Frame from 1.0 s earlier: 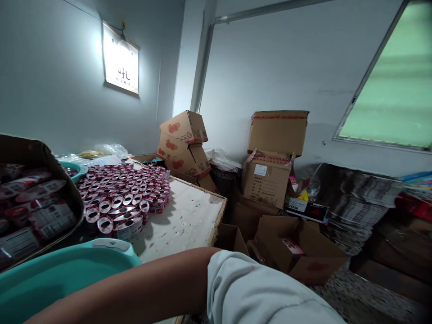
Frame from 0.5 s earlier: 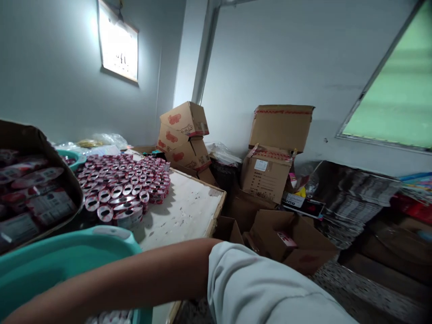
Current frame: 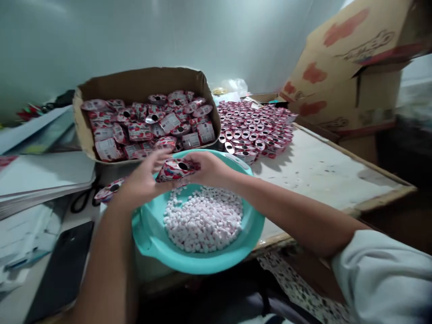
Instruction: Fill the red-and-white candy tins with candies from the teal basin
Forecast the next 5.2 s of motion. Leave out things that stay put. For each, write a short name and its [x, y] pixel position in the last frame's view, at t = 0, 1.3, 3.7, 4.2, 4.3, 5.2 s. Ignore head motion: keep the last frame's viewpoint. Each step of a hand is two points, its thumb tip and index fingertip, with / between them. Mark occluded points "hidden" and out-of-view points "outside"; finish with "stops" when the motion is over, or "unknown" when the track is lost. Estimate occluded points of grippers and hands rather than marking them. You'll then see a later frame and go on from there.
red-and-white candy tin: [178, 169] [177, 180] [176, 179] [176, 184] [175, 182] [173, 178]
handful of pale pink candies: hidden [197, 217] hidden [182, 180] [181, 178] hidden
left hand: [176, 177]/[171, 153] [180, 193]/[184, 182] [183, 191]/[184, 179] [177, 198]/[176, 192] [177, 197]/[175, 191] [180, 191]/[179, 180]
right hand: [179, 181]/[181, 167] [207, 244]/[194, 222] [205, 242]/[192, 241] [187, 189]/[176, 183] [185, 189]/[173, 181] [187, 179]/[179, 187]

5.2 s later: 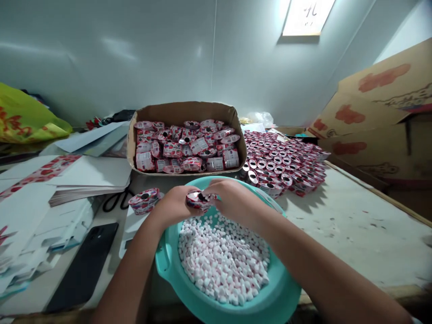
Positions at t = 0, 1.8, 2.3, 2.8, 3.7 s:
red-and-white candy tin: [199, 200] hidden [194, 194] [199, 191] [212, 170]
red-and-white candy tin: [144, 201] [144, 201] [144, 201] [152, 199] [172, 194]

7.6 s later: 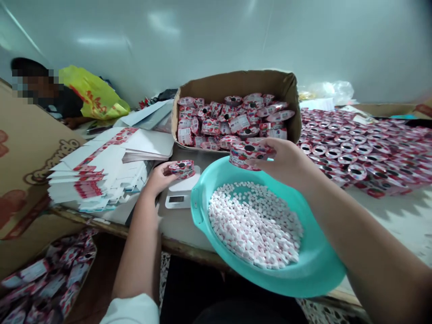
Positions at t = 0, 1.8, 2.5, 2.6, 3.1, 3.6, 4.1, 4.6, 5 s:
red-and-white candy tin: hidden [248, 160] [244, 164] [243, 164] [245, 166] [241, 168] [242, 166] [243, 162] [245, 160]
red-and-white candy tin: [180, 169] [167, 158] [180, 169] [181, 170] [181, 170] [181, 170] [180, 169] [195, 155] [204, 165]
left hand: [181, 172]/[176, 160] [170, 166]/[164, 159] [178, 177]/[166, 159] [172, 170]/[158, 154] [127, 160]/[147, 156] [158, 160]/[159, 161] [180, 175]/[176, 163] [191, 164]/[189, 150] [195, 169]/[202, 157]

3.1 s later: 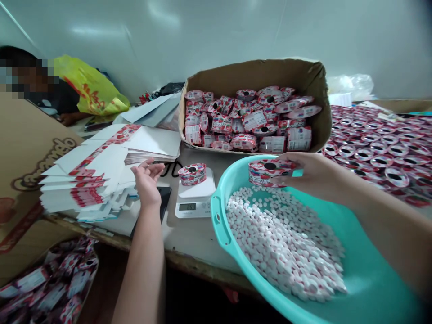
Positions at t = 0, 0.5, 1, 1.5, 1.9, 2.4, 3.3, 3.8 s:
red-and-white candy tin: [192, 175] [192, 175] [192, 173] [214, 159] [225, 172] [229, 177] [192, 173] [194, 175]
left hand: [132, 165]/[153, 158] [167, 163]/[167, 165] [192, 180]/[186, 166] [208, 170]/[206, 153] [215, 176]/[222, 162] [214, 186]/[226, 171] [185, 175]/[172, 158] [161, 166]/[166, 160]
right hand: [272, 177]/[275, 169] [268, 181]/[268, 169] [270, 179]/[269, 166] [275, 177]/[272, 162] [281, 174]/[276, 158] [279, 178]/[273, 157] [275, 179]/[271, 166] [274, 178]/[282, 165]

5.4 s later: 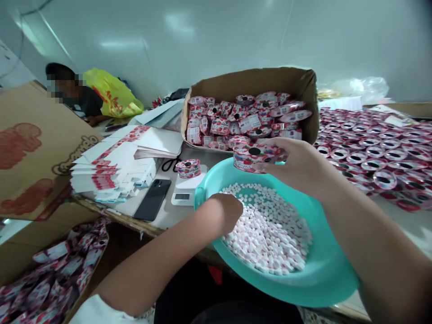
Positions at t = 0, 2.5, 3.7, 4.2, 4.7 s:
red-and-white candy tin: [189, 168] [189, 168] [189, 168] [188, 168] [196, 154]
left hand: [228, 220]/[229, 220] [186, 162]/[187, 164] [186, 163]/[183, 154] [191, 176]/[189, 162] [197, 163]/[193, 150]

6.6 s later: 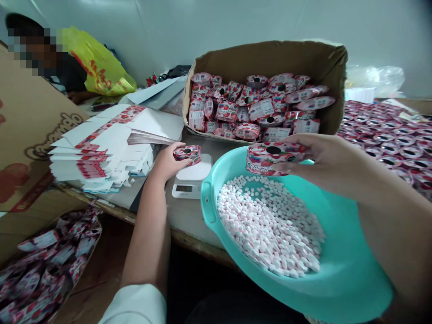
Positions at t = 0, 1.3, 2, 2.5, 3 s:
red-and-white candy tin: [187, 155] [191, 155] [191, 154] [214, 151] [211, 150]
left hand: [190, 161]/[186, 144] [194, 156]/[186, 140] [192, 161]/[187, 144] [209, 159]/[211, 149] [206, 158]/[207, 149]

